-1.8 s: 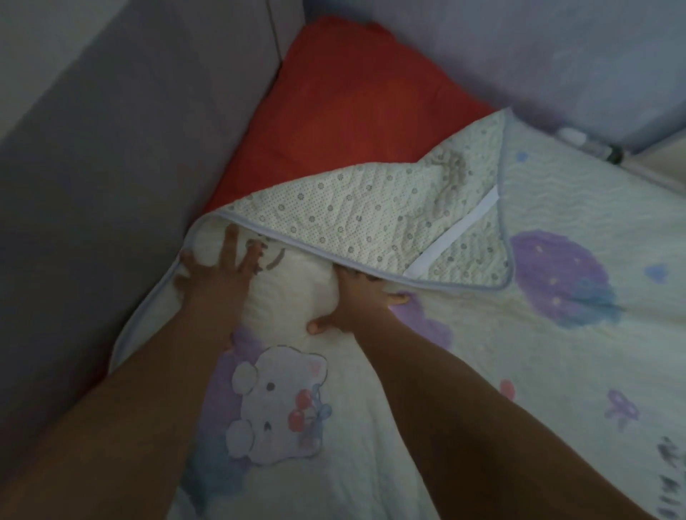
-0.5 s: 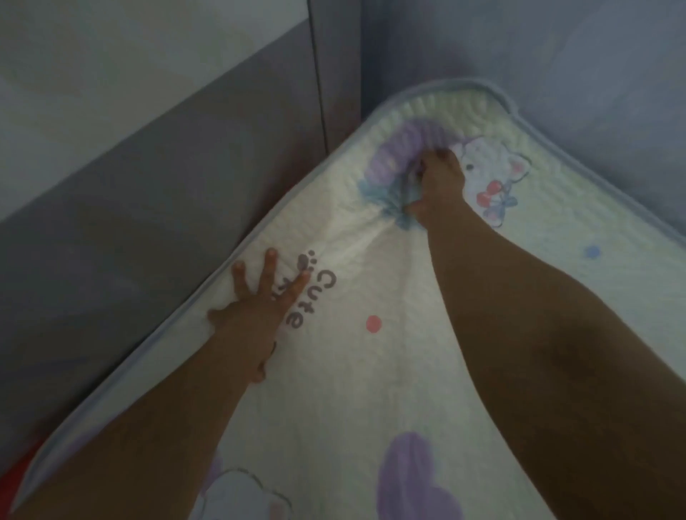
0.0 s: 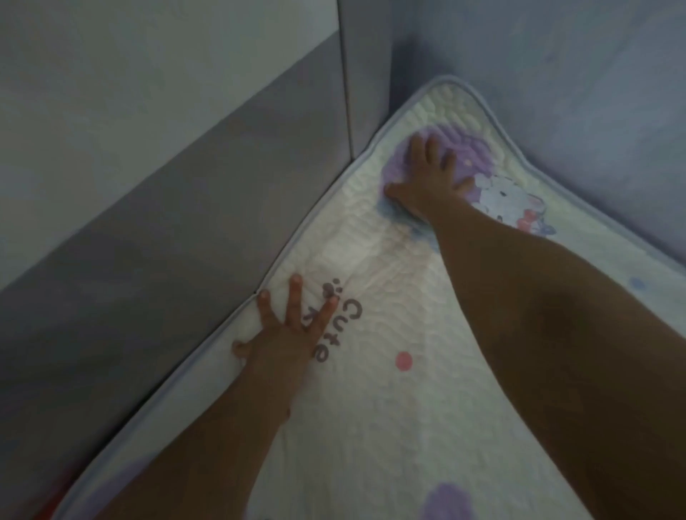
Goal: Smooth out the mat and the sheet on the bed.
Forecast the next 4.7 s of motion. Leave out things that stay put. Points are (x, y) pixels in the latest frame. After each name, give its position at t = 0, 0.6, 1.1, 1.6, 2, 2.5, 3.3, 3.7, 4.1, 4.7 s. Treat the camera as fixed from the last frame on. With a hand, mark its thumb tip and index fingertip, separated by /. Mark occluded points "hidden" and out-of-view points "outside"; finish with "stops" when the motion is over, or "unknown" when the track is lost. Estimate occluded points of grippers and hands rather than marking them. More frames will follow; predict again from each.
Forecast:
white quilted mat with purple strawberry and kitty print: (397, 365) (393, 363) (464, 363) (487, 438) (453, 461) (451, 493) outside outside outside outside
left hand: (321, 349)/(335, 299) (284, 371)/(331, 292) (281, 371)/(331, 293) (283, 403)/(329, 299) (287, 396)/(332, 307) (282, 400)/(313, 352) (237, 465)/(269, 423) outside outside outside
right hand: (387, 185)/(417, 139) (378, 178)/(405, 138) (357, 257)/(367, 216) (317, 417)/(340, 373) (314, 415)/(341, 373) (316, 414)/(343, 374) outside/(304, 482) outside outside outside

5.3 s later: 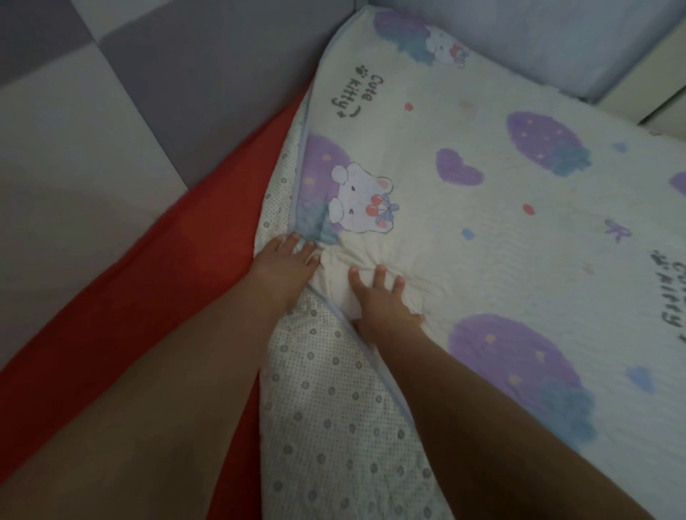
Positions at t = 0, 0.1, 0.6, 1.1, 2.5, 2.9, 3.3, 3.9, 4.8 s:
white quilted mat with purple strawberry and kitty print: (482, 273) (479, 273) (496, 325) (425, 344) outside outside outside outside hidden
left hand: (290, 289)/(320, 246) (291, 289)/(319, 252) (243, 272)/(261, 271) (134, 259)/(145, 257) outside outside outside outside unknown
right hand: (354, 315)/(351, 267) (355, 313)/(352, 264) (337, 350)/(347, 347) (122, 425)/(128, 423) outside outside outside outside unknown

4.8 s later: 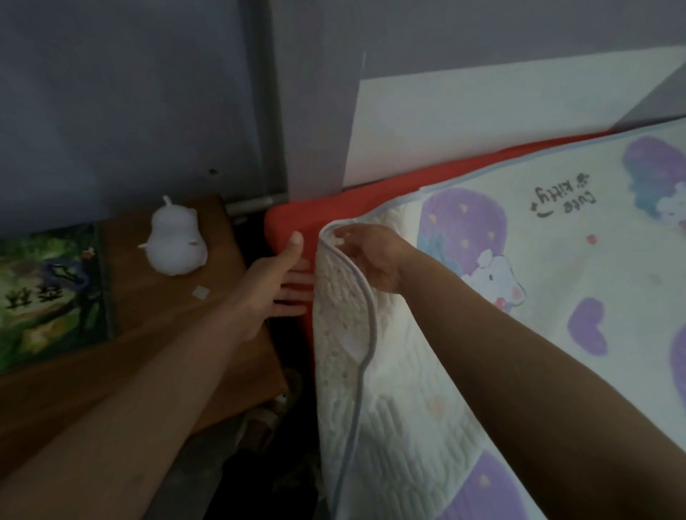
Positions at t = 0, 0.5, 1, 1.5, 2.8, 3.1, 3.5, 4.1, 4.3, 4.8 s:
white quilted mat with purple strawberry and kitty print: (547, 311) (536, 277) (482, 286) (465, 285) outside stops
left hand: (300, 233)/(316, 266) (331, 249)/(304, 260) (267, 207)/(270, 213) (283, 224)/(260, 198) (381, 326)/(414, 269) (420, 340)/(456, 305) (605, 441)/(645, 434) unknown
right hand: (345, 237)/(329, 239) (400, 220)/(379, 203) (407, 168)/(403, 165) (399, 190)/(398, 179) (528, 312)/(529, 291) (558, 390)/(558, 368) outside unknown

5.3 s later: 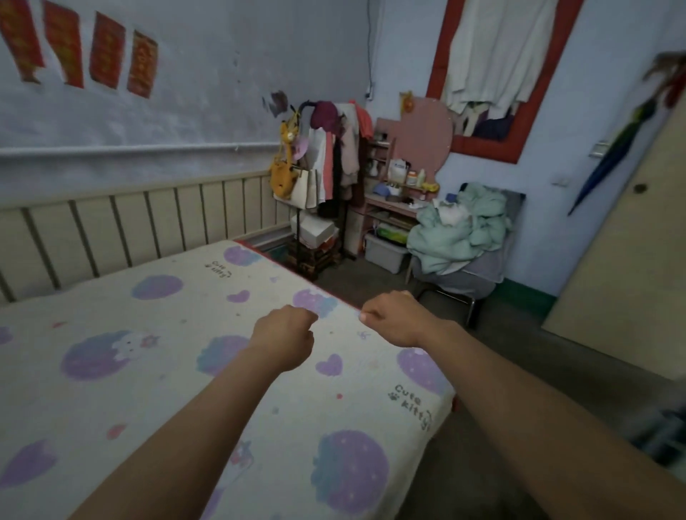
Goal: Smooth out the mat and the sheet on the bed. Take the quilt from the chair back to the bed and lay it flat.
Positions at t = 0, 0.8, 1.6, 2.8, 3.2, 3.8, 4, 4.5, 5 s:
mint green and white cartoon animal quilt: (459, 228) (459, 228) (459, 228) (459, 228) (459, 228) (463, 231) (465, 226) (471, 197) (464, 159)
left hand: (309, 323)/(317, 307) (457, 249)/(460, 251) (513, 215)/(516, 216) (468, 201)/(459, 196) (458, 216)/(440, 208) (456, 225)/(437, 230) (461, 219)/(456, 222) (466, 191)/(462, 192) (455, 157)/(450, 153)
right hand: (361, 311)/(380, 325) (495, 245)/(508, 251) (539, 219)/(550, 222) (485, 198)/(491, 191) (470, 213)/(476, 204) (461, 220)/(462, 223) (464, 221)/(463, 220) (472, 189)/(472, 187) (464, 145)/(463, 142)

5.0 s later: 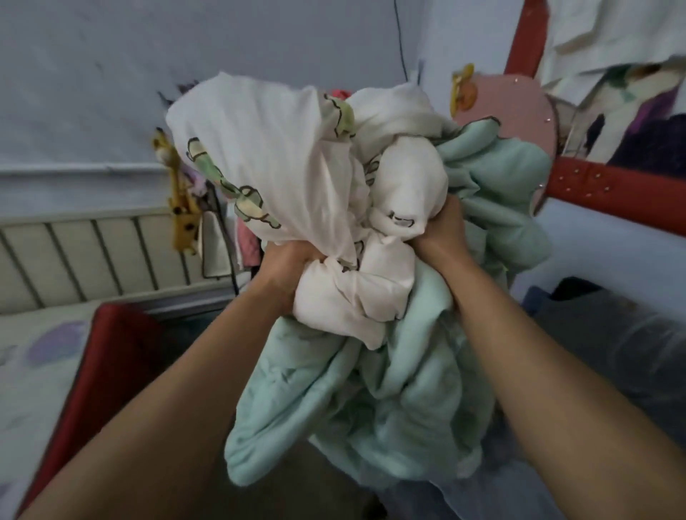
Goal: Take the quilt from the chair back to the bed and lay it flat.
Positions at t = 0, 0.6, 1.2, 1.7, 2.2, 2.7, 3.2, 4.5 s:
mint green and white cartoon animal quilt: (364, 279) outside outside outside outside outside outside outside
left hand: (324, 262)/(325, 242) outside outside outside outside outside outside outside
right hand: (385, 212)/(398, 199) outside outside outside outside outside outside outside

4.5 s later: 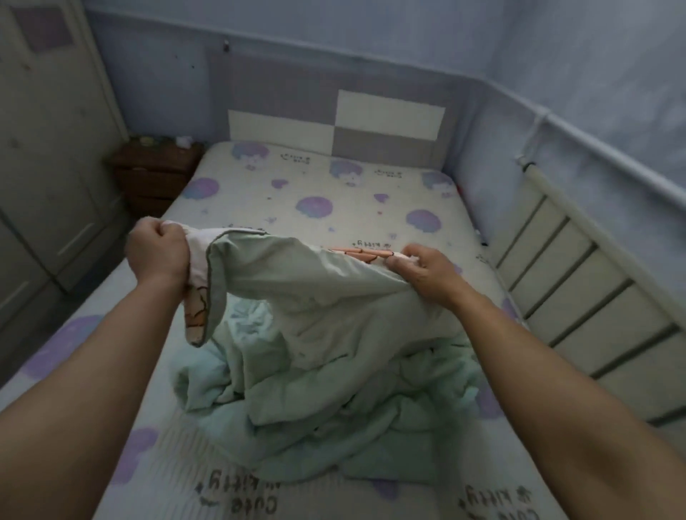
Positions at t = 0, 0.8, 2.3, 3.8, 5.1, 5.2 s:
mint green and white cartoon animal quilt: (322, 348) (323, 378) (355, 398) (344, 436) (387, 423) (392, 428)
left hand: (163, 225)/(174, 226) (176, 270)/(179, 263) (299, 376)/(310, 376) (351, 434)/(353, 418) (406, 437)/(412, 406) (408, 446)/(414, 414)
right hand: (392, 259)/(399, 267) (385, 384)/(392, 379) (428, 428)/(433, 425) (449, 444)/(453, 437) (579, 497)/(615, 510) outside

